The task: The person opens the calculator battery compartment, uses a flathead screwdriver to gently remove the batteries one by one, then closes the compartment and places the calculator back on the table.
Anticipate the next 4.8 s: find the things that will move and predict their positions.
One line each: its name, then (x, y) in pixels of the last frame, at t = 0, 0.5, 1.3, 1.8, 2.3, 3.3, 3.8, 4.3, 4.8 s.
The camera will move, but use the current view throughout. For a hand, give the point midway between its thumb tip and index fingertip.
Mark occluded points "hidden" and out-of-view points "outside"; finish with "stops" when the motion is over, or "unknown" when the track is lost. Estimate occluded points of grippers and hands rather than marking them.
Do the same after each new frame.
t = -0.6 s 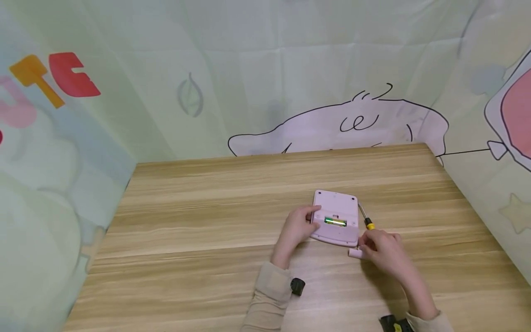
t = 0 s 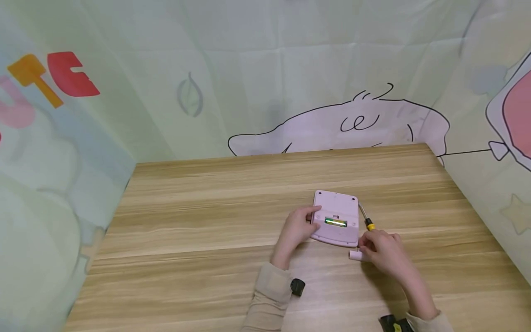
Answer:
right hand: (349, 246) (349, 244) (356, 226) stops

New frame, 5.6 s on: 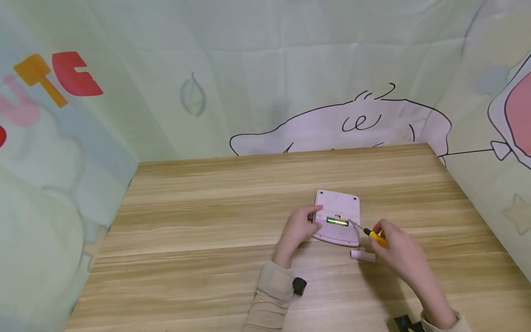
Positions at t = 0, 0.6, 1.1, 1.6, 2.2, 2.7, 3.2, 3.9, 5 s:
yellow-handled screwdriver: (373, 235) (371, 238) (369, 237) (367, 236) (361, 232) (367, 232) (375, 235) stops

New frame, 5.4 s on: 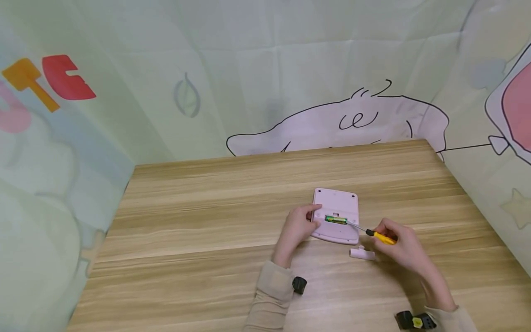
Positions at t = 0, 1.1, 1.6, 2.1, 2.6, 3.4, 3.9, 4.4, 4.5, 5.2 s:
yellow-handled screwdriver: (375, 234) (375, 234) (378, 229) (379, 226) (384, 225) (386, 224) (386, 227) stops
right hand: (362, 238) (362, 236) (364, 231) (366, 226) (370, 225) (371, 224) (373, 229) stops

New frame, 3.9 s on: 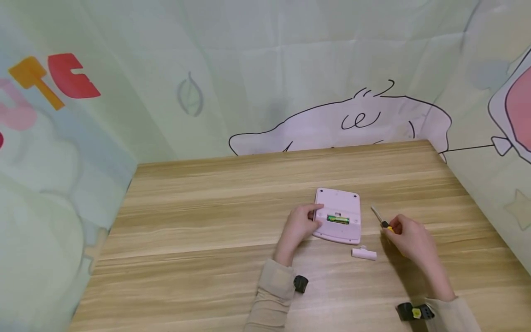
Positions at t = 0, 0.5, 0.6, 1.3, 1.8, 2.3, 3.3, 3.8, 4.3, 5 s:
right hand: (375, 229) (375, 230) (376, 230) (376, 231) (375, 229) (375, 225) (363, 222) (353, 224) (345, 225) (337, 225)

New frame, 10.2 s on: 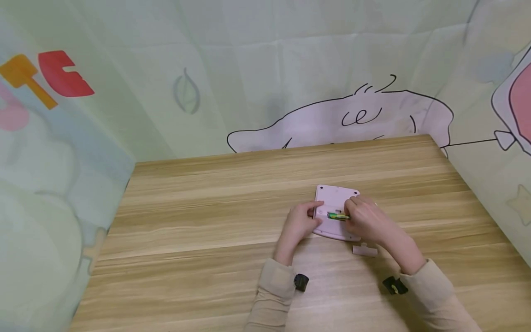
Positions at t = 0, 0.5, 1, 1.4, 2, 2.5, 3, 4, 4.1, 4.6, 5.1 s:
green and gold battery: (339, 216) (339, 216) (339, 216) (342, 217) (347, 214) (356, 214) (361, 217) (373, 226) stops
right hand: (337, 217) (337, 217) (336, 218) (337, 218) (344, 216) (351, 215) (357, 220) (369, 230) stops

